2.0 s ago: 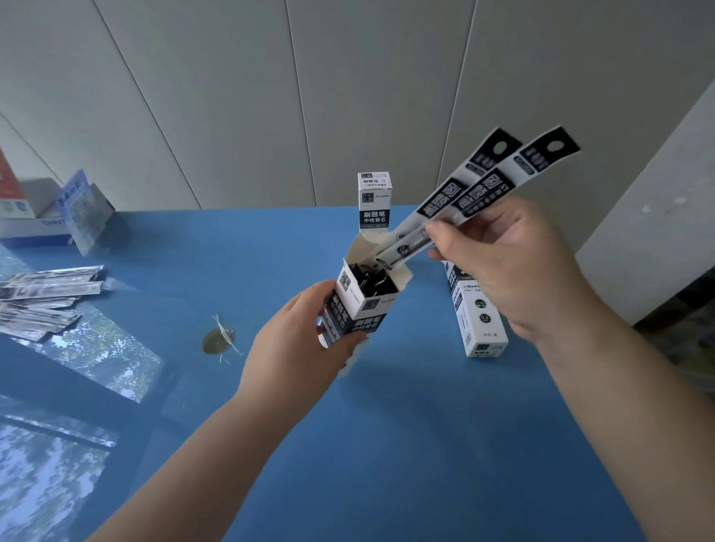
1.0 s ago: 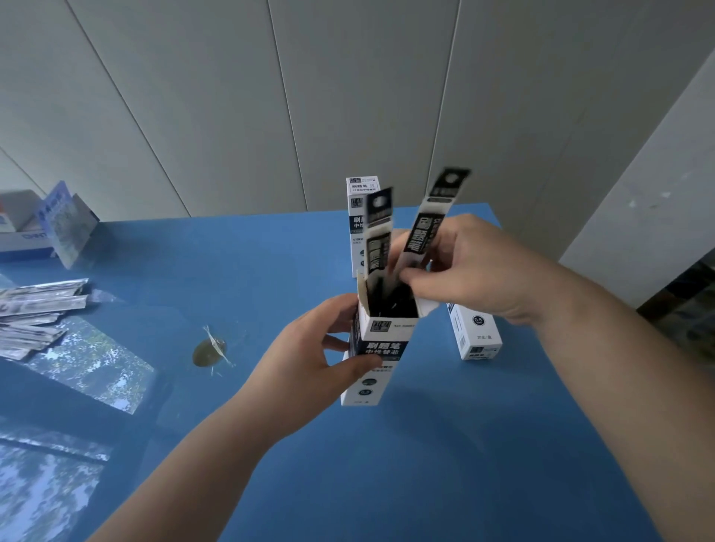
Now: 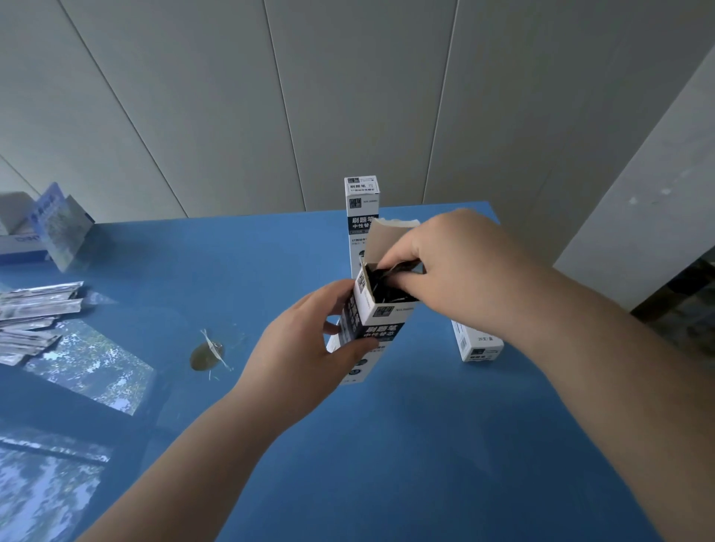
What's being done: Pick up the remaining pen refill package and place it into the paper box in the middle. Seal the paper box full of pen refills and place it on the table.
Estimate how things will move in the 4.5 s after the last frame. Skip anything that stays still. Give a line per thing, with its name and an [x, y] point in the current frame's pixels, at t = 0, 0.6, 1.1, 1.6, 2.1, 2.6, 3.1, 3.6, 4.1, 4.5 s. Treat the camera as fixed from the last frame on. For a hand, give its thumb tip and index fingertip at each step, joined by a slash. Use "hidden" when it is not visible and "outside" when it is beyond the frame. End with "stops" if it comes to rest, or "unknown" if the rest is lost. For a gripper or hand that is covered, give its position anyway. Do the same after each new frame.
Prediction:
black-and-white paper refill box: [371, 322] [372, 321] [376, 320] [375, 314] [384, 315] [378, 320] [378, 322] [379, 320] [397, 286] [422, 241]
pair of pen refill packages: [391, 279] [381, 290] [384, 291] hidden hidden hidden hidden hidden hidden hidden
left hand: [371, 343]/[370, 290] [371, 342]/[373, 294] [375, 342]/[373, 292] [368, 331]/[348, 262] [374, 318]/[372, 271] [363, 263]/[375, 252] [371, 293]/[380, 288] [367, 330]/[368, 265] [386, 290]/[392, 248] [421, 236]/[425, 208]
right hand: [387, 270]/[373, 275] [391, 277]/[390, 289] [390, 278]/[382, 288] [391, 274]/[405, 252] [399, 286]/[398, 258] [391, 300]/[387, 276] [391, 303]/[392, 274] [392, 300]/[385, 291] [433, 270]/[433, 231] [526, 315]/[525, 293]

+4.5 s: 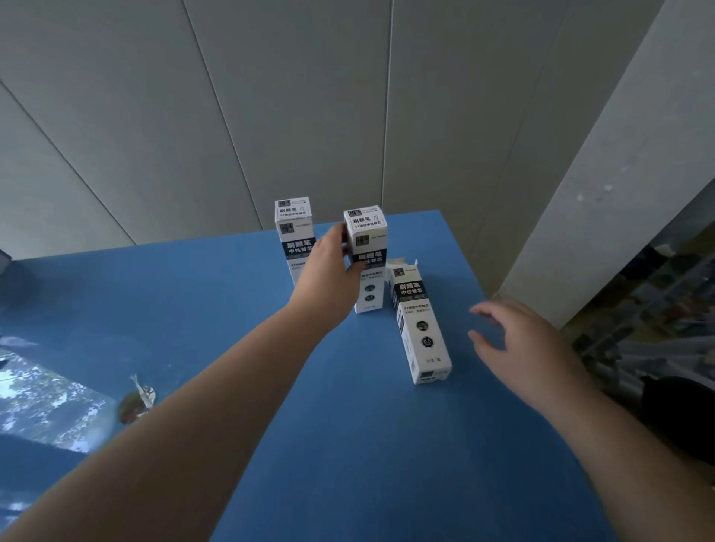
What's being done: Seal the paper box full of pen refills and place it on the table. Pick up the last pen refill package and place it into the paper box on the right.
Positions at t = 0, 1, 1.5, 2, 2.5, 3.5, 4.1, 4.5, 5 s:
left hand: [361, 258]/[362, 229] [248, 412]/[214, 370] outside outside outside outside outside outside outside
right hand: [471, 332]/[470, 309] [382, 362]/[379, 332] [188, 459]/[188, 424] outside outside outside outside outside outside

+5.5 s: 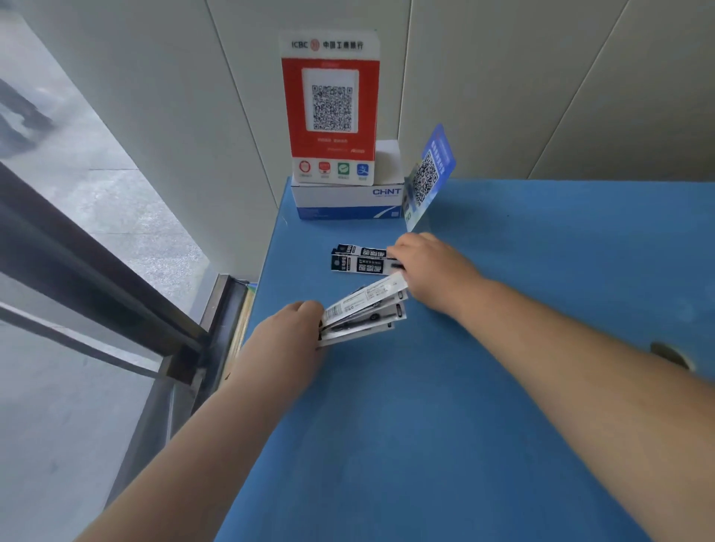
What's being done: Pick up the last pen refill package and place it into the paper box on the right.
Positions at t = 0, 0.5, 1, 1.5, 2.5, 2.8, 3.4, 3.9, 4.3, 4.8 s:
stack of pen refill packages: [341, 316] [337, 331] [353, 325] [562, 382] outside outside outside outside stops
small bunch of pen refill packages: [382, 260] [408, 271] [480, 307] outside outside outside outside outside outside outside
left hand: [311, 335]/[312, 332] [313, 345]/[307, 345] [323, 342]/[319, 341] [509, 387]/[508, 387] outside outside outside outside outside outside
right hand: [404, 265]/[399, 263] [431, 284]/[430, 279] [468, 303]/[458, 306] outside outside outside outside outside outside outside

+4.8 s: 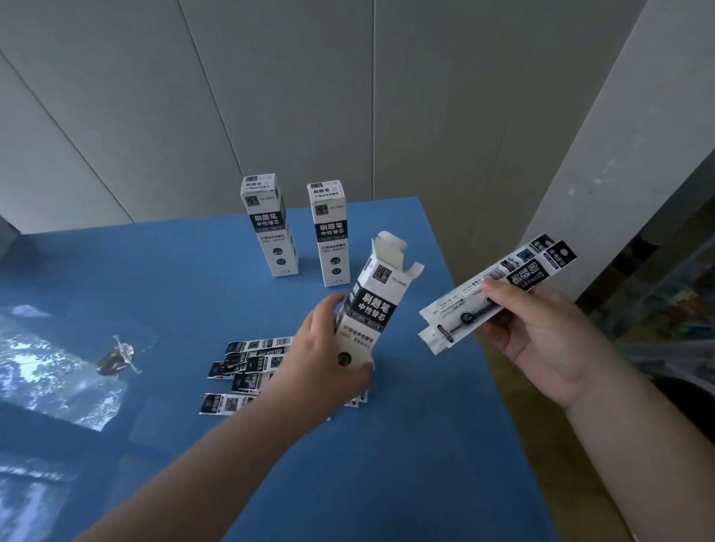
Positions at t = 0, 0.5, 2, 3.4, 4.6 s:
black-and-white paper refill box: [369, 311] [254, 346] [185, 337] [200, 340] [193, 343]
small bunch of pen refill packages: [497, 293] [357, 240] hidden hidden hidden
pair of pen refill packages: hidden hidden [275, 350] [250, 274] hidden
left hand: [371, 367]/[347, 293] [263, 392]/[226, 343] [213, 374]/[152, 325] [213, 383]/[173, 336] [212, 380]/[166, 334]
right hand: [489, 282]/[484, 286] [337, 240]/[329, 246] [300, 360]/[306, 367] [240, 265]/[242, 258] [268, 320]/[270, 303]

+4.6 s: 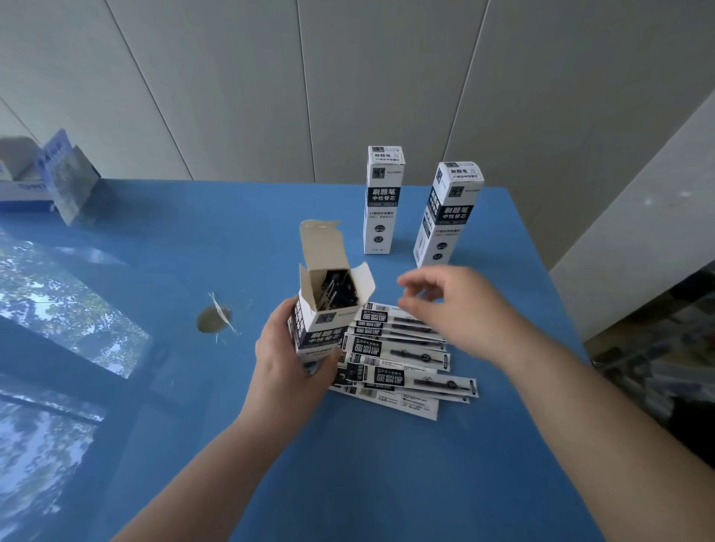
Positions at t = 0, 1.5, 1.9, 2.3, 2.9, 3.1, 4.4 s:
black-and-white paper refill box: [325, 313] [315, 299] [318, 299] [325, 299] [337, 310] [337, 306] [320, 301]
pair of pen refill packages: [391, 316] [423, 303] [418, 309] [435, 266] [380, 200] [438, 182] hidden
left hand: [339, 352]/[311, 301] [325, 332]/[307, 298] [327, 329]/[310, 295] [333, 330]/[313, 287] [345, 338]/[323, 290] [343, 336]/[322, 288] [331, 329]/[312, 296]
right hand: [397, 299]/[395, 282] [415, 306]/[417, 320] [408, 310]/[409, 322] [424, 270]/[418, 287] [356, 224]/[354, 245] [405, 205]/[397, 225] [399, 337]/[402, 337]

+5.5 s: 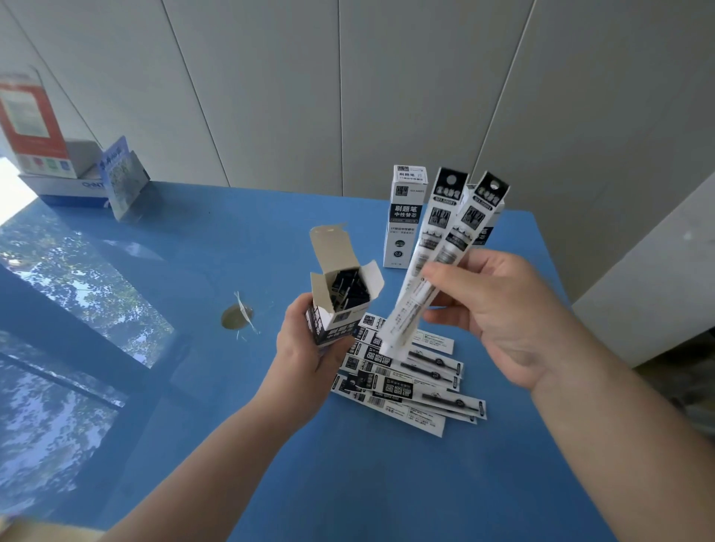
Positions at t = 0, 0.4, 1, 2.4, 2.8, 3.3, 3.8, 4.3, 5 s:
black-and-white paper refill box: [337, 307] [341, 313] [341, 310] [337, 309] [342, 310] [342, 321] [347, 321] [348, 318] [342, 311]
pair of pen refill packages: [439, 259] [431, 217] hidden hidden hidden hidden hidden hidden hidden
pair of pen refill packages: [413, 340] [413, 340] [413, 340] [438, 295] [447, 273] [423, 214] [397, 226] [376, 283] hidden
right hand: [421, 270]/[417, 277] [411, 234]/[404, 236] [416, 243]/[409, 251] [433, 307]/[443, 325] [431, 284]/[422, 295] [395, 234]/[394, 251] [373, 245]/[370, 251] [358, 257]/[370, 248] [389, 281]/[381, 287]

